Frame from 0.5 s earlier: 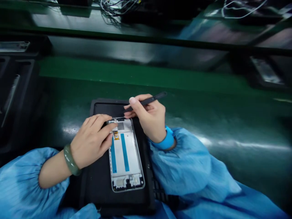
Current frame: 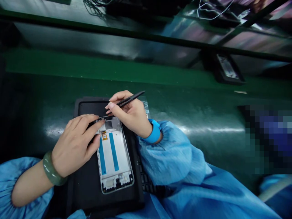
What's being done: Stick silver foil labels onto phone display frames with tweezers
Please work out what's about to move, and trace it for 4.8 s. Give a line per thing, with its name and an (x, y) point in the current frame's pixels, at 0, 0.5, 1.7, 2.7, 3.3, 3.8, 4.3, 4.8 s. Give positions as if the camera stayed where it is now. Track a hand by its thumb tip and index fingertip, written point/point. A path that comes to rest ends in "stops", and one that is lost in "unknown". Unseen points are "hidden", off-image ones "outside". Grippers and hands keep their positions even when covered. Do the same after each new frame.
black tweezers: (126, 102) (122, 107) (120, 112) (120, 117) (113, 108) (118, 110) (119, 110) (122, 106)
right hand: (109, 105)/(110, 101) (108, 109)/(108, 107) (106, 111)/(105, 111) (103, 116)/(103, 115) (100, 111)/(99, 107) (104, 110)/(102, 108) (103, 112)/(102, 111) (107, 107)/(106, 105)

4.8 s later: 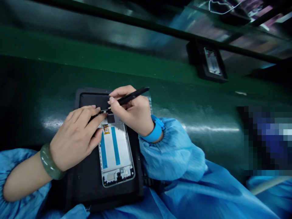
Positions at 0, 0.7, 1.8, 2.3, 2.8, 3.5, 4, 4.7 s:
black tweezers: (128, 99) (122, 103) (124, 98) hidden hidden (122, 102) (142, 91) (151, 68)
black tray with phone display frame: (106, 149) (106, 149) (106, 149) (106, 149) (106, 149) (106, 149) (106, 149) (118, 109)
left hand: (101, 128)/(106, 115) (101, 128)/(105, 115) (101, 125)/(105, 114) (99, 120)/(102, 110) (102, 123)/(103, 114) (101, 127)/(106, 117) (101, 126)/(107, 117) (91, 112)/(93, 95)

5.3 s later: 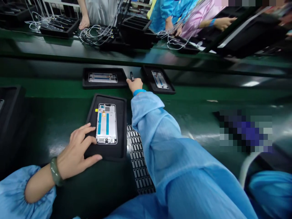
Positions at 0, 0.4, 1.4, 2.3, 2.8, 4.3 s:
black tweezers: (132, 77) (145, 103) (133, 116) (106, 129) (106, 136) (107, 124)
black tray with phone display frame: (105, 78) (73, 78) stops
black tray with phone display frame: (107, 127) (98, 142) (101, 164) (104, 166) stops
left hand: (97, 153)/(95, 144) (94, 183)/(91, 181) (84, 145)/(87, 136) (87, 148)/(92, 138) stops
right hand: (128, 80)/(129, 83) (145, 91)/(142, 100) (121, 118)/(123, 116) (96, 133)/(96, 131) (96, 137)/(94, 137) (95, 129)/(97, 127)

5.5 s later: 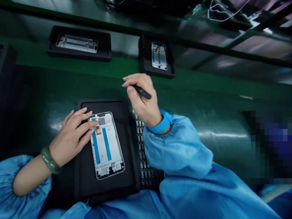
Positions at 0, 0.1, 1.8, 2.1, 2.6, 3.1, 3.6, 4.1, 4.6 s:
black tweezers: (141, 91) (132, 95) (237, 74) hidden hidden hidden (153, 154) (159, 98) (155, 98)
black tray with phone display frame: (107, 151) (107, 151) (213, 58) (243, 44) stops
black tray with phone display frame: (157, 56) (157, 56) (157, 56) (154, 47) (146, 56) (135, 62) (115, 149) (114, 151) (111, 149)
left hand: (91, 130)/(97, 123) (91, 130)/(92, 120) (81, 114)/(74, 100) (82, 115)/(78, 101) (82, 114)/(78, 103) (80, 113)/(76, 102) (79, 115)/(77, 101) (91, 133)/(94, 116) (135, 153)/(141, 132)
right hand: (129, 88)/(123, 90) (128, 91)/(122, 90) (229, 60)/(223, 59) (151, 72)/(152, 66) (144, 80)/(139, 77) (133, 86)/(131, 82) (139, 155)/(134, 156) (153, 94)/(153, 95) (145, 97)/(148, 98)

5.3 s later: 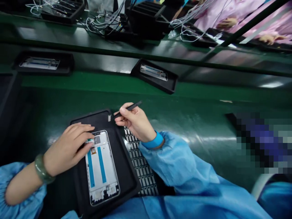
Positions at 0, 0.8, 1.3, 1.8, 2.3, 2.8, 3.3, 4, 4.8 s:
black tweezers: (128, 109) (108, 128) (107, 127) (107, 128) (107, 128) (107, 128) (106, 128) (105, 122) (104, 124)
small silver foil label: (109, 118) (92, 135) (91, 134) (91, 134) (91, 134) (91, 134) (90, 134) hidden hidden
left hand: (92, 145)/(95, 139) (86, 147)/(89, 141) (86, 147)/(89, 141) (85, 147)/(91, 140) (86, 147)/(91, 139) (85, 146)/(91, 139) (85, 146)/(94, 138) stops
right hand: (120, 109)/(122, 108) (93, 130)/(103, 129) (93, 130)/(103, 130) (93, 129)/(102, 130) (93, 129)/(102, 130) (93, 129)/(102, 129) (93, 130)/(102, 130) (93, 126)/(97, 123) (94, 128)/(95, 126)

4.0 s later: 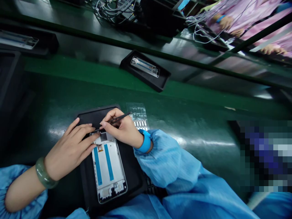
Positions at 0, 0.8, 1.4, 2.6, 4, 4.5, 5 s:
black tweezers: (115, 120) (114, 123) (114, 124) (113, 125) (110, 129) (112, 121) (110, 130)
right hand: (102, 124)/(106, 121) (102, 126)/(103, 125) (101, 127)/(103, 125) (101, 127)/(103, 126) (97, 131)/(99, 129) (101, 123)/(103, 122) (101, 128)/(100, 129)

